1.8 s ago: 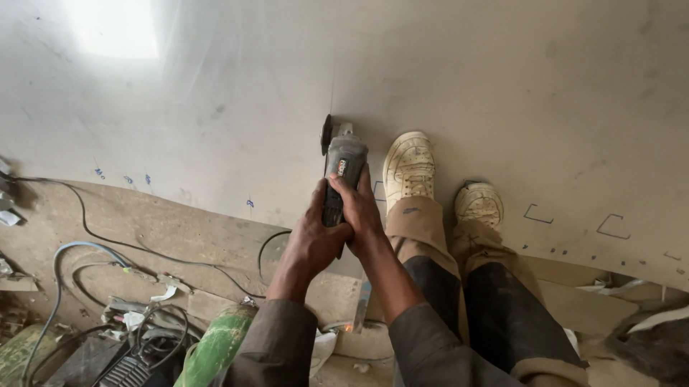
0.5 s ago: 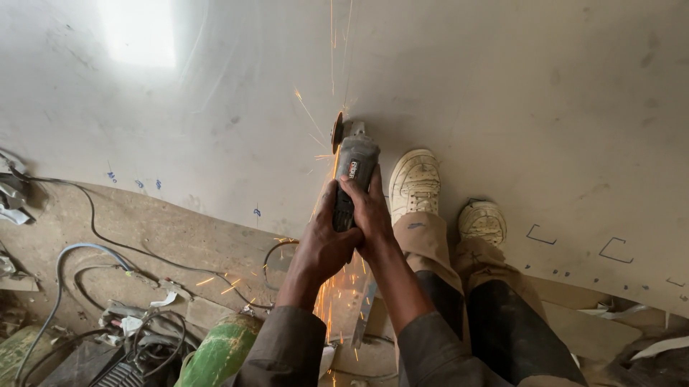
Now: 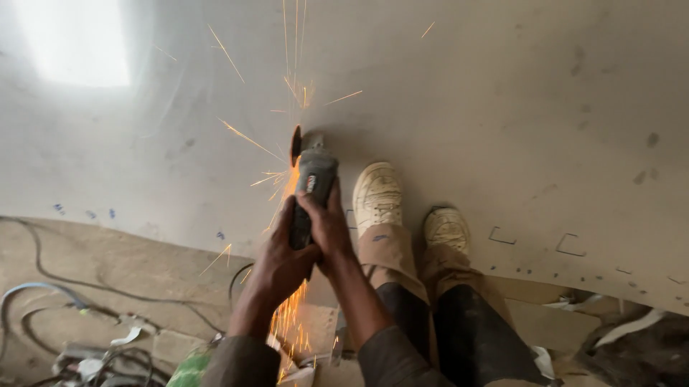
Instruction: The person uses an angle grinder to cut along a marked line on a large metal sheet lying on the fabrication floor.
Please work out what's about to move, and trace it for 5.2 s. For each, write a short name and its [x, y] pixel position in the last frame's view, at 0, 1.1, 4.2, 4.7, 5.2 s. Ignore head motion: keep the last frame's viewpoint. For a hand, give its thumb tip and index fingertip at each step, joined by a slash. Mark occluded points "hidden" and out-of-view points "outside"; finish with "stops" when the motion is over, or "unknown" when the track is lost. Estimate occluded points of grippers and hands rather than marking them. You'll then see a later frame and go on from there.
gray angle grinder: [311, 190] [313, 188] [318, 165] [321, 162] [319, 154]
left hand: [304, 253]/[285, 202] [316, 250]/[297, 192] [322, 227]/[299, 170] [325, 221]/[304, 165] [322, 214]/[301, 156]
right hand: [290, 184]/[329, 169] [301, 189]/[331, 169] [309, 166]/[332, 145] [312, 161]/[332, 140] [309, 154]/[333, 131]

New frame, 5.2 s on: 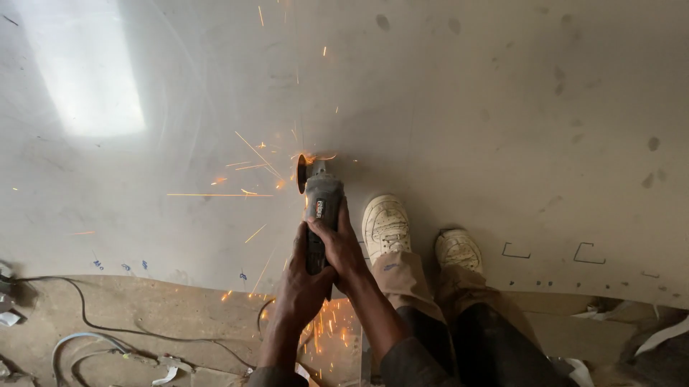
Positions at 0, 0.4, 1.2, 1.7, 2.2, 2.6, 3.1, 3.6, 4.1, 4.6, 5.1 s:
gray angle grinder: [320, 215] [314, 212] [310, 204] [317, 206] [319, 200] [320, 197] [320, 192] [321, 190] [320, 183] [321, 178] [320, 174]
left hand: [326, 273]/[304, 217] [320, 273]/[297, 217] [316, 265]/[291, 211] [323, 264]/[299, 211] [325, 261]/[302, 206] [326, 257]/[301, 203] [336, 252]/[307, 200] [338, 247]/[308, 199] [341, 239]/[309, 190] [340, 235]/[309, 186] [341, 229]/[309, 180]
right hand: [311, 218]/[331, 189] [305, 214]/[332, 189] [301, 206]/[327, 185] [308, 203]/[337, 182] [311, 200]/[337, 179] [310, 199]/[335, 175] [298, 188]/[337, 171] [299, 182]/[335, 166] [298, 178]/[337, 162] [300, 173]/[339, 158] [303, 173]/[341, 157]

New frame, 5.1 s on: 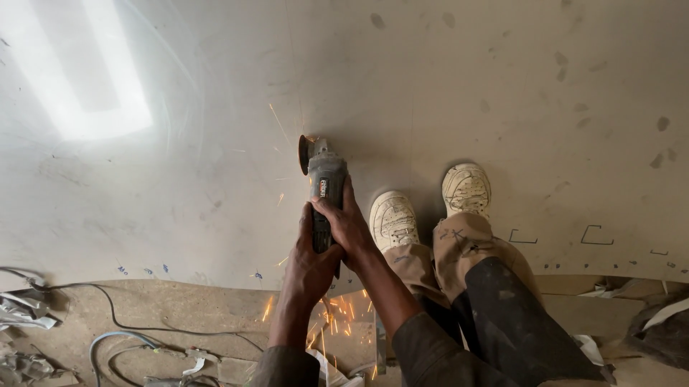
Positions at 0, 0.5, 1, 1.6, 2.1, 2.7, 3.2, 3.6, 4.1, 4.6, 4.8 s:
gray angle grinder: [324, 196] [325, 185] [324, 186] [322, 186] [323, 181] [322, 174] [324, 172] [324, 168] [324, 163] stops
left hand: [346, 251]/[314, 201] [349, 242]/[314, 192] [345, 244]/[313, 195] [343, 243]/[310, 192] [343, 236]/[311, 188] [344, 231]/[310, 182] [343, 228]/[309, 178] [343, 223]/[310, 174] [342, 221]/[308, 172] [341, 216]/[309, 167] [342, 214]/[309, 165]
right hand: [307, 197]/[343, 173] [310, 191]/[346, 168] [303, 187]/[341, 163] [298, 186]/[336, 162] [302, 180]/[339, 156] [303, 173]/[340, 150] [304, 168]/[341, 146] [303, 165]/[342, 144] [302, 160]/[342, 140] [306, 156]/[344, 137] [305, 153]/[343, 135]

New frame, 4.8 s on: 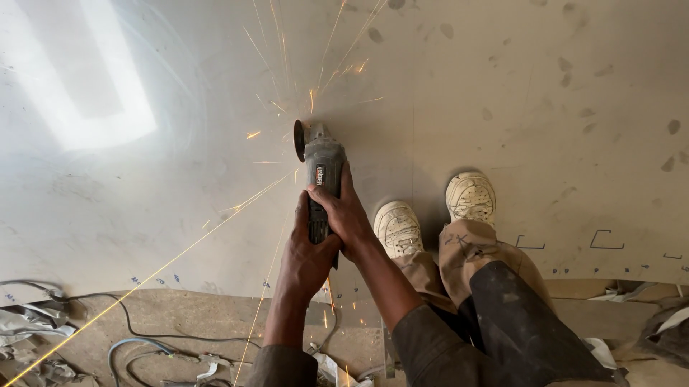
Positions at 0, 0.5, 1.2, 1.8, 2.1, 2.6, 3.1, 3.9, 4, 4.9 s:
gray angle grinder: [322, 183] [322, 177] [319, 169] [320, 168] [316, 168] [304, 164] [302, 133] [295, 149] stops
left hand: [340, 240]/[308, 189] [339, 236]/[309, 186] [339, 227]/[307, 176] [342, 228]/[307, 178] [338, 229]/[304, 178] [327, 225]/[295, 173] [325, 189]/[293, 139] [310, 211]/[286, 162] [314, 213]/[288, 163] [314, 210]/[287, 157]
right hand: [302, 181]/[341, 156] [303, 177]/[344, 152] [300, 168]/[341, 144] [296, 167]/[336, 145] [290, 169]/[329, 146] [278, 160]/[323, 139] [269, 132]/[316, 113] [261, 139]/[316, 117] [265, 139]/[319, 118] [259, 144]/[315, 120]

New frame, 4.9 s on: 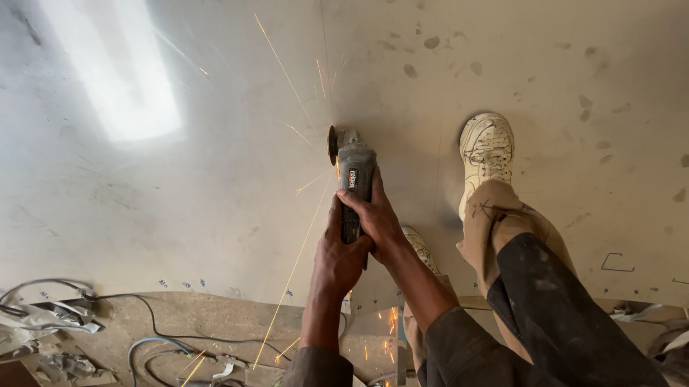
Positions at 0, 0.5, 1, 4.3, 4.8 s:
gray angle grinder: [354, 187] [356, 182] [355, 179] [353, 165] [351, 164]
right hand: [326, 186]/[364, 160] [328, 182]/[369, 156] [325, 180]/[368, 153] [335, 163]/[374, 139] [334, 161]/[371, 138]

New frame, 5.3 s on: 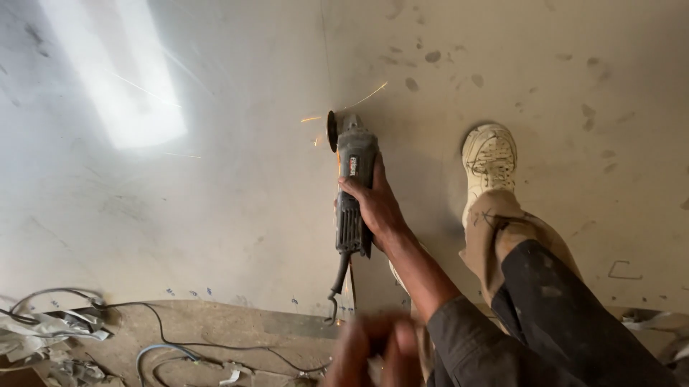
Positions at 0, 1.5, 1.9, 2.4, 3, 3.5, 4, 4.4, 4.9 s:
gray angle grinder: [354, 177] [355, 164] [353, 159] [355, 154] [354, 150] [355, 145] [354, 141] [353, 138] [353, 132]
left hand: [401, 325]/[420, 339] [364, 234]/[346, 186] [365, 229]/[344, 184] [364, 224]/[345, 178] [361, 220]/[345, 174] [363, 214]/[347, 169] [361, 213]/[345, 167] [360, 209]/[344, 162] [361, 203]/[345, 158]
right hand: [341, 179]/[356, 152] [326, 160]/[371, 134] [328, 159]/[370, 133] [328, 153]/[372, 129] [328, 151]/[370, 128] [328, 144]/[372, 121] [328, 140]/[371, 119] [331, 136]/[373, 115] [328, 131]/[373, 110]

